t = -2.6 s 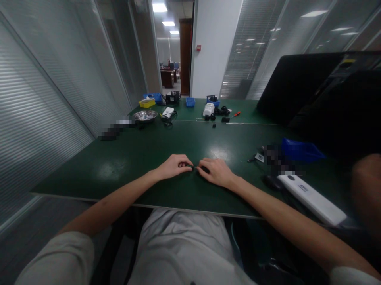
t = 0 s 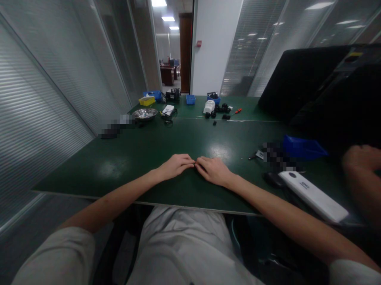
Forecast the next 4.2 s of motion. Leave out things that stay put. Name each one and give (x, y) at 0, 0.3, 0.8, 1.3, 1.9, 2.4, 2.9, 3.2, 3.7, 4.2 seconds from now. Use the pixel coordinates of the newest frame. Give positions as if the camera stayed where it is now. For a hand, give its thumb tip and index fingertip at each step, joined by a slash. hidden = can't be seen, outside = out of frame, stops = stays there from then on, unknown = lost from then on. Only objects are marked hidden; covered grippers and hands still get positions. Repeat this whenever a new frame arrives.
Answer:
small black plastic part: (194, 165) (191, 165) (191, 165) (192, 162) (113, 144) (96, 147) (96, 148) (95, 149) (97, 149) (191, 162)
left hand: (194, 166)/(198, 167) (191, 160)/(194, 159) (188, 161)/(193, 155) (192, 164)/(193, 162) (115, 147)/(114, 144) (96, 148)/(94, 147) unknown

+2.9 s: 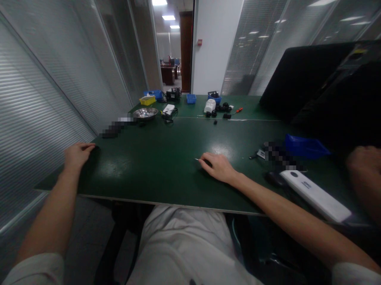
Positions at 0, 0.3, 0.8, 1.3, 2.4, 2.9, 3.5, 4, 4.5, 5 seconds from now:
small black plastic part: (96, 148) (96, 148) (98, 149) (192, 162) (192, 165) (193, 164) (193, 164) (193, 163) (194, 165) (191, 166)

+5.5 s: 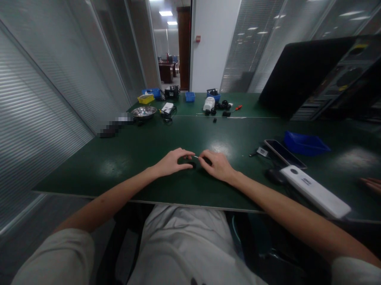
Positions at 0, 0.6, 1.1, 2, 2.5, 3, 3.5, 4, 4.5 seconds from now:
small black plastic part: (192, 165) (188, 159) (119, 144) (84, 150) (82, 150) (84, 149) (87, 149) (87, 150) (139, 149)
left hand: (191, 166)/(195, 157) (188, 161)/(191, 158) (121, 146)/(121, 144) (83, 149)/(80, 148) (81, 150)/(77, 149) unknown

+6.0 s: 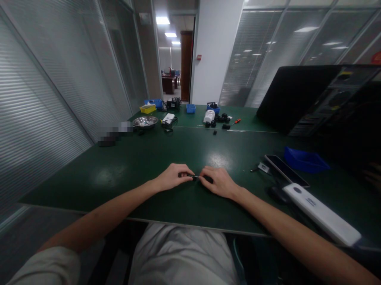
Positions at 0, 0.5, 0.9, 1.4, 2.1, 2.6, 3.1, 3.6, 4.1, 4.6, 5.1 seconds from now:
small black plastic part: (194, 177) (194, 176) (194, 177) (195, 178) (192, 179) (194, 178) (173, 164) (92, 155) (90, 154) (89, 155) (93, 155)
left hand: (193, 180)/(194, 177) (192, 178)/(196, 176) (192, 179)/(195, 176) (193, 180)/(197, 178) (190, 173)/(191, 171) (191, 182)/(195, 174) (170, 166)/(173, 163) (94, 157)/(91, 155) (89, 155)/(88, 153) (89, 155)/(87, 152) (94, 154)/(89, 155)

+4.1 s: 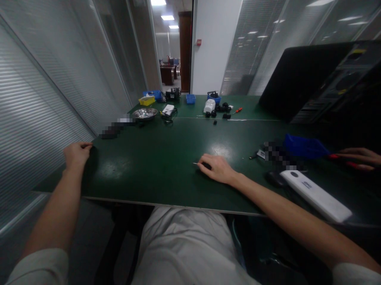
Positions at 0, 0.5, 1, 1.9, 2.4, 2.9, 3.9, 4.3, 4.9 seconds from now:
small black plastic part: (93, 146) (93, 147) (96, 147) (96, 147) (186, 162) (194, 163) stops
left hand: (92, 147)/(92, 145) (92, 147)/(90, 144) (97, 146)/(92, 147) (98, 146)/(97, 148) (179, 160)/(179, 160) (192, 163)/(195, 163) (192, 166)/(194, 163) stops

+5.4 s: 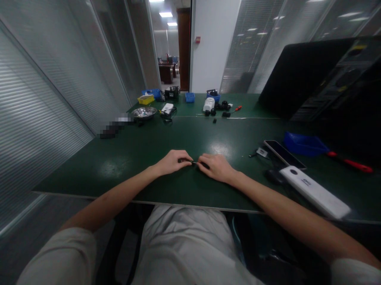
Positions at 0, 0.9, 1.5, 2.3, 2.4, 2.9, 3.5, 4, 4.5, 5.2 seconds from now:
small black plastic part: (193, 163) (191, 164) (193, 161) (93, 148) (94, 149) (90, 149) (89, 148) (89, 149) (128, 154) (194, 163)
left hand: (192, 164)/(194, 163) (190, 159)/(191, 157) (191, 163)/(192, 161) (94, 150)/(92, 147) (93, 150)/(91, 148) (90, 149)/(88, 148) (89, 149)/(87, 147) (90, 150)/(87, 152) unknown

